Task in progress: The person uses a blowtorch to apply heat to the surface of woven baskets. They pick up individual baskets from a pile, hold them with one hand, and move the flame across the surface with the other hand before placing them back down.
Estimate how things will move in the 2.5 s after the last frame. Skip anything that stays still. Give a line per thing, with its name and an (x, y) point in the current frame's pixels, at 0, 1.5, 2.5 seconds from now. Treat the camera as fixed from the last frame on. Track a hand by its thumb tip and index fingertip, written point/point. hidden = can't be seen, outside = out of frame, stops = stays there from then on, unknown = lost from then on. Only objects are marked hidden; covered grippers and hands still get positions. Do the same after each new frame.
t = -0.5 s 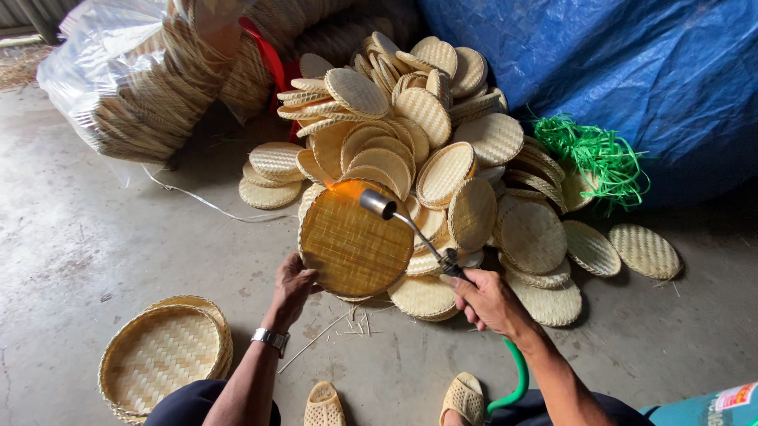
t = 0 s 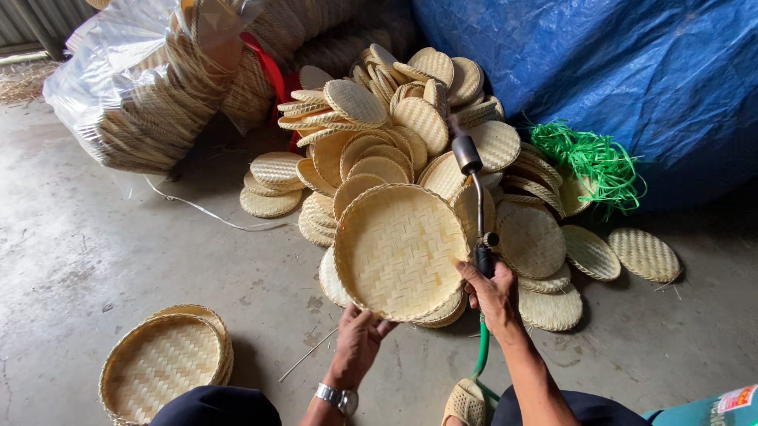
round woven bamboo basket: (400, 252) (345, 246) (330, 235)
blowtorch with green hose: (481, 225) (415, 296) (446, 254)
left hand: (376, 313)/(377, 290) (306, 272)/(308, 261) (290, 269)/(292, 257)
right hand: (459, 267)/(468, 269) (446, 315)/(461, 330) (466, 282)/(485, 295)

